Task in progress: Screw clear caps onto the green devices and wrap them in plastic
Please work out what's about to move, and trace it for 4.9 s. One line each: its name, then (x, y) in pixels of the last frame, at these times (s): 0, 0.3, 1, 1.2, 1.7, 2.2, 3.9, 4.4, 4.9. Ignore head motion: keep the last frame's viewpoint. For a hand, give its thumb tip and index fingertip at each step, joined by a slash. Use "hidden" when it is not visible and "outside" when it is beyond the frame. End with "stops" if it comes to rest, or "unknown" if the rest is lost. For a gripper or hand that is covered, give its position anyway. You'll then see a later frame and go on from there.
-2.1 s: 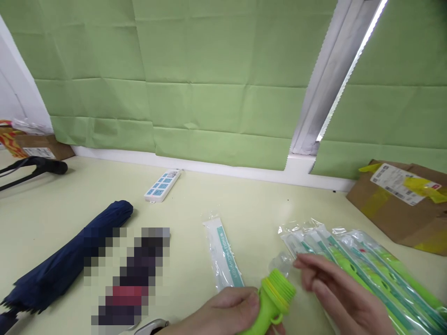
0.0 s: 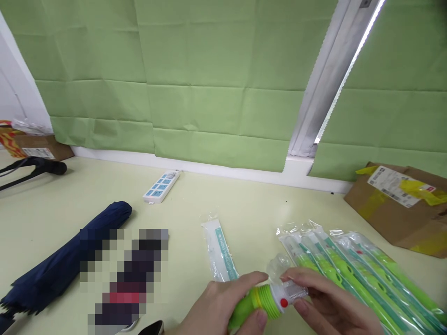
green tube-shaped device: (250, 305) (249, 306) (245, 293) (247, 294) (250, 296) (255, 302) (249, 300) stops
clear plastic cap: (279, 266) (279, 266) (297, 259) (293, 266) (322, 289) (304, 284) hidden (286, 292) (282, 289)
white insert with red button: hidden (283, 285) (271, 273) (274, 275) (275, 278) (278, 286) (278, 289) (280, 294) (276, 291)
left hand: (266, 313)/(267, 280) (258, 306)/(274, 278) (251, 295)/(263, 270) (253, 296)/(263, 271) (252, 302)/(264, 275) (253, 307)/(267, 280) (256, 316)/(256, 287) (262, 319)/(254, 286) (254, 318)/(252, 290)

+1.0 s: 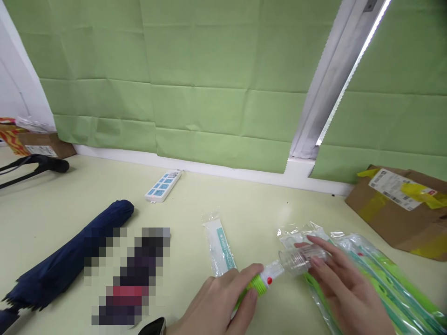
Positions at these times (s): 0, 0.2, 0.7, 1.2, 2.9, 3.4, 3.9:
green tube-shaped device: (247, 292) (250, 293) (252, 296) (256, 301) (250, 299) (254, 301) (250, 300)
clear plastic cap: (299, 260) (296, 266) (324, 290) (306, 284) hidden (288, 292) (284, 289)
white insert with red button: (273, 273) (277, 275) (278, 278) (280, 286) (280, 289) (282, 294) (278, 291)
left hand: (253, 294)/(265, 270) (255, 295)/(265, 271) (254, 301)/(266, 275) (255, 307)/(269, 280) (258, 316)/(258, 287) (264, 318)/(256, 286) (256, 317)/(254, 289)
right hand: (313, 257)/(307, 238) (300, 268)/(293, 248) (314, 254)/(309, 251) (286, 272)/(282, 274) unknown

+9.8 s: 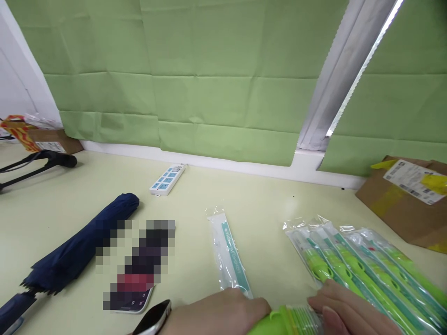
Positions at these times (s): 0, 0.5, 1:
green tube-shaped device: (271, 326) (274, 319) (284, 304)
empty clear and teal plastic wrapper: (228, 253) (225, 253) (221, 247)
left hand: outside outside/(257, 323) (264, 290)/(279, 278)

